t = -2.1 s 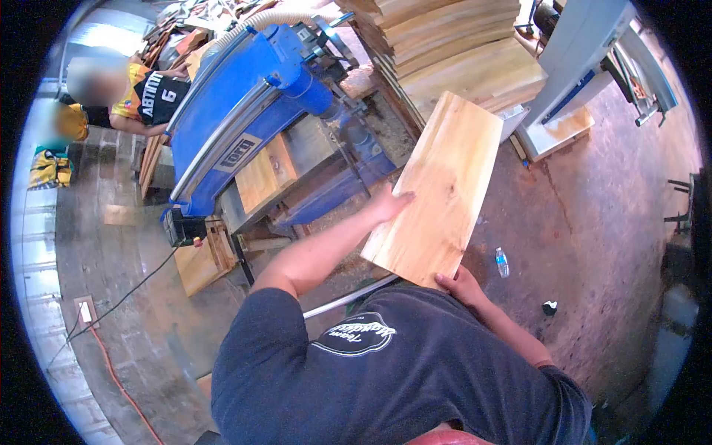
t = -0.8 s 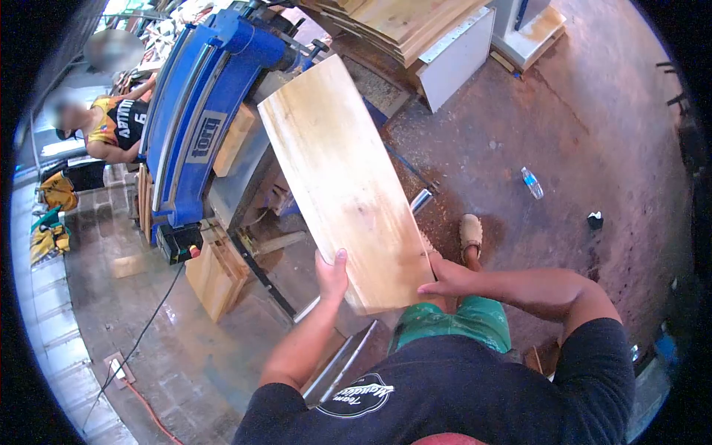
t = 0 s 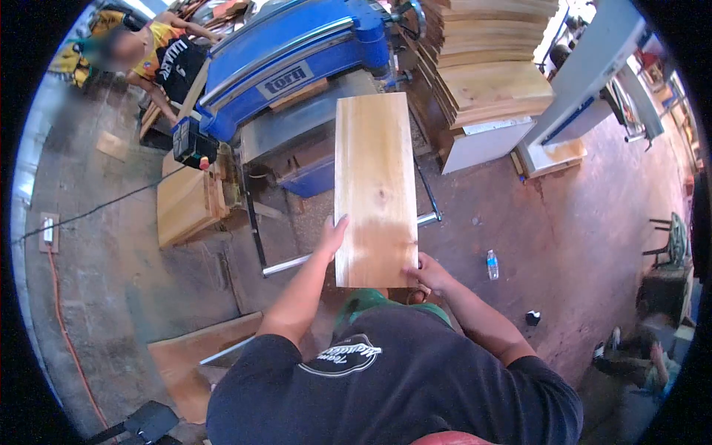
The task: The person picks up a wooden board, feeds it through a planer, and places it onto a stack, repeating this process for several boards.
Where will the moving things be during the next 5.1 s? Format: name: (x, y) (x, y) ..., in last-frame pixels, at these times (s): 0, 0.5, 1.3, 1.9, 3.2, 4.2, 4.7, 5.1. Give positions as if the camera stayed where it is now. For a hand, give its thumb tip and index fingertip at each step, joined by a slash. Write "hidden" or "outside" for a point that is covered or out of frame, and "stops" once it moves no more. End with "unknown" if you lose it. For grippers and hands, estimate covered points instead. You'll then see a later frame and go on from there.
light wooden board: (376, 187) (375, 183) (316, 169) (307, 151) (308, 128) (311, 112) (300, 106) (300, 106)
light wooden board: (497, 87) (497, 87) (497, 87) (497, 87) (497, 87) (498, 85) (500, 113) (495, 145)
left hand: (346, 215)/(342, 217) (354, 121)/(354, 129) (302, 182)/(307, 180) (309, 208)/(314, 215) (297, 174)/(301, 178) (325, 157)/(294, 139) (433, 97)/(426, 91) (486, 128)/(471, 131)
right hand: (402, 268)/(402, 260) (396, 256)/(403, 253) (367, 215)/(377, 219) (339, 172)/(357, 184) (412, 173)/(414, 178) (472, 109)/(489, 117) (494, 159)/(488, 157) (495, 200)/(485, 204)

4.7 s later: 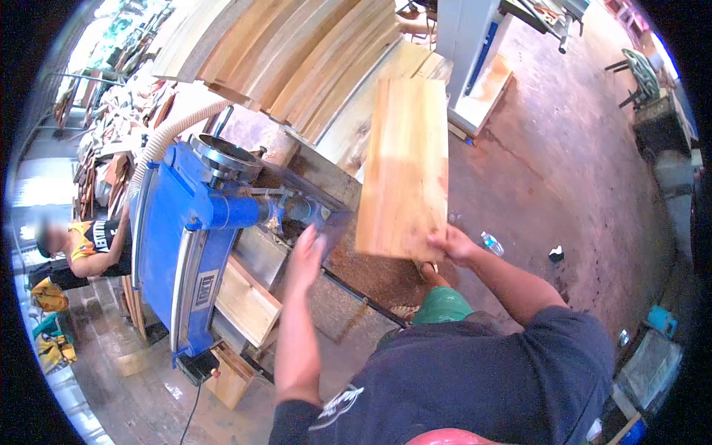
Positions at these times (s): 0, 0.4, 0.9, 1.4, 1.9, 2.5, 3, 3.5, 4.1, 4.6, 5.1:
light wooden board: (405, 165) (423, 220) (279, 342) (272, 435) (269, 442) (275, 439) (245, 425) (293, 380) (313, 369) (309, 377) (319, 358)
left hand: (323, 240)/(312, 226) (399, 217)/(387, 222) (270, 365)/(279, 340) (242, 423)/(239, 424) (239, 438)/(238, 443) (247, 438)/(234, 428) (243, 419)/(235, 406) (266, 395)/(273, 385) (296, 376)/(299, 368) (336, 404)/(330, 391) (257, 333)/(264, 331)
right hand: (428, 241)/(422, 231) (451, 288)/(445, 288) (385, 403)/(384, 380) (366, 442)/outside outside/(332, 439) outside outside (349, 393)/(345, 387) (354, 384)/(359, 379) (351, 384)/(355, 384) (359, 383)/(363, 377)

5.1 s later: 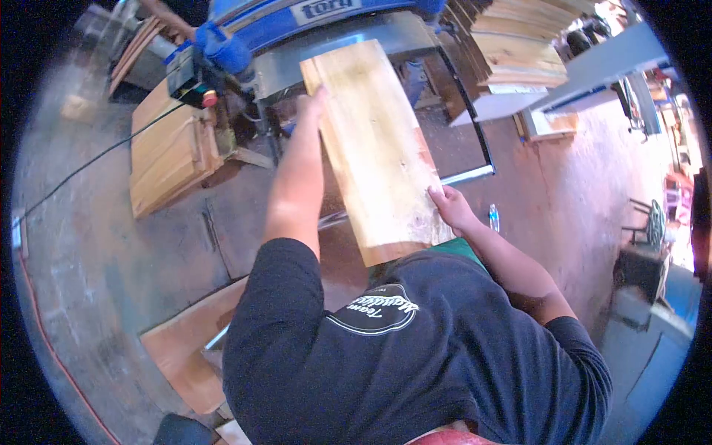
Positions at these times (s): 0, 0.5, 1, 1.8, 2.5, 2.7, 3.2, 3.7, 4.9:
light wooden board: (376, 150) (373, 146) (369, 130) (333, 143) (339, 97) (335, 88) (336, 80) (332, 70) (320, 56)
left hand: (324, 84)/(317, 97) (335, 84)/(319, 68) (373, 158)/(344, 143) (328, 172)/(326, 168) (338, 144)/(326, 145) (335, 131)/(322, 144) (326, 117)/(318, 125) (356, 102)/(333, 88) (383, 70)/(360, 59)
right hand: (430, 190)/(425, 193) (428, 189)/(423, 193) (425, 199)/(428, 184) (376, 165)/(372, 134) (388, 120)/(390, 128) (380, 100)/(383, 111) (374, 91)/(384, 104) (505, 107)/(500, 109) (523, 81)/(518, 82)

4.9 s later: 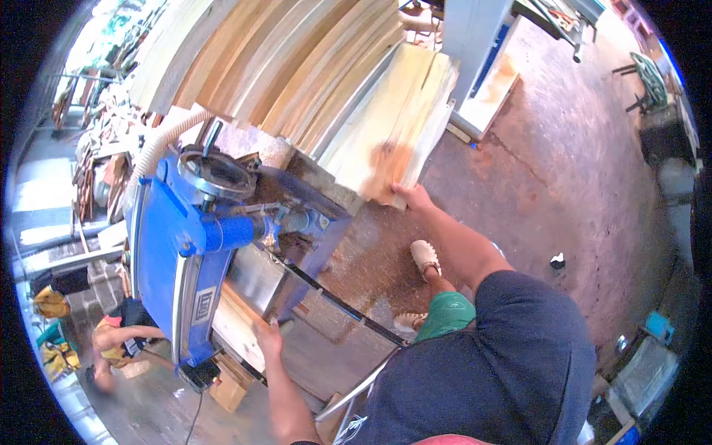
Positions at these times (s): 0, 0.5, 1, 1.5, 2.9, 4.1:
light wooden board: (398, 120) (423, 230) (365, 287) (267, 407) (310, 371) (271, 355)
left hand: (274, 321)/(256, 319) (399, 226)/(386, 229) (352, 349)/(330, 335) (277, 410)/(279, 393) (331, 403)/(333, 390) (299, 382)/(304, 376)
right hand: (393, 185)/(392, 181) (450, 301)/(445, 289) (418, 348)/(412, 316) outside (359, 387)/(369, 374) (300, 369)/(319, 353)

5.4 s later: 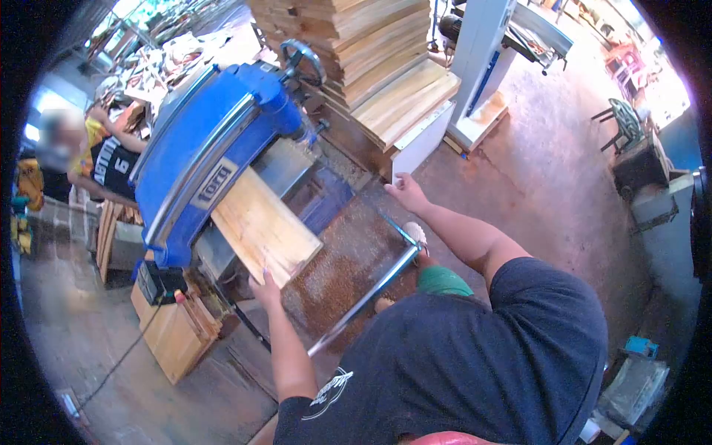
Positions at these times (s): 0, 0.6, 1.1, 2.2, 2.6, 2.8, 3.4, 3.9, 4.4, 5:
light wooden board: (261, 226) (260, 209) (239, 205) (239, 205) (239, 205) (239, 205) (239, 205) (239, 205) (239, 205) hidden
light wooden board: (406, 99) (410, 94) (432, 109) (357, 156) (213, 314) (223, 337) (228, 342) (244, 342) (244, 341) (234, 285)
left hand: (265, 270)/(252, 273) (294, 231)/(263, 236) (353, 140)/(340, 129) (351, 224)/(342, 216) (242, 270)/(247, 261) (202, 298)/(201, 290) (200, 313)/(199, 306) (202, 304)/(202, 297) (218, 301)/(220, 298) (225, 312)/(225, 303)
right hand: (386, 187)/(397, 176) (378, 135)/(387, 146) (438, 163)/(433, 168) (410, 148)/(403, 132) (334, 356)/(287, 335) (354, 324)/(319, 315) (370, 305)/(344, 299) (384, 304)/(363, 290) (372, 319)/(348, 305) (365, 286)/(358, 282)

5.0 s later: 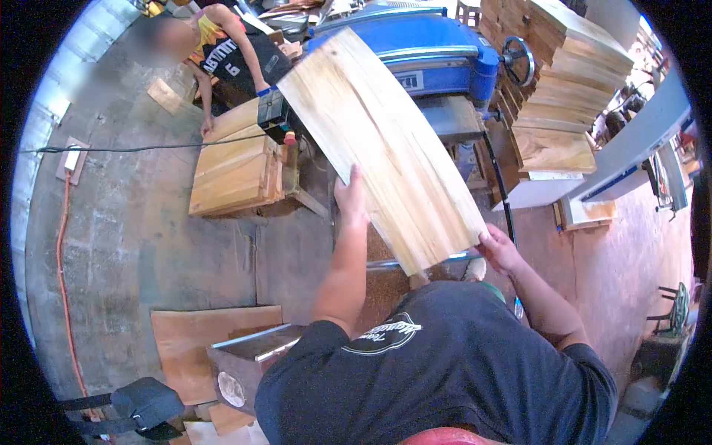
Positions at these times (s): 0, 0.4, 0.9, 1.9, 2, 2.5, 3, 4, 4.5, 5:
light wooden board: (380, 154) (406, 163) (424, 173) (418, 196) (418, 197) (422, 168) (406, 186) (410, 150) (409, 140) (409, 140)
left hand: (355, 167)/(352, 163) (382, 174)/(379, 174) (403, 178)/(396, 180) (438, 171)/(426, 148) (439, 186)/(428, 162) (442, 191)/(416, 160) (381, 200)/(386, 202) (393, 197)/(394, 199) (401, 212)/(399, 204) (462, 238)/(455, 227)
right hand: (480, 236)/(473, 231) (486, 250)/(484, 240) (476, 263)/(474, 260) (459, 271)/(457, 277) (458, 272)/(456, 277) (474, 273)/(476, 243) (445, 219)/(455, 202) (437, 163)/(444, 174) (475, 194)/(476, 197) (569, 66)/(574, 54)

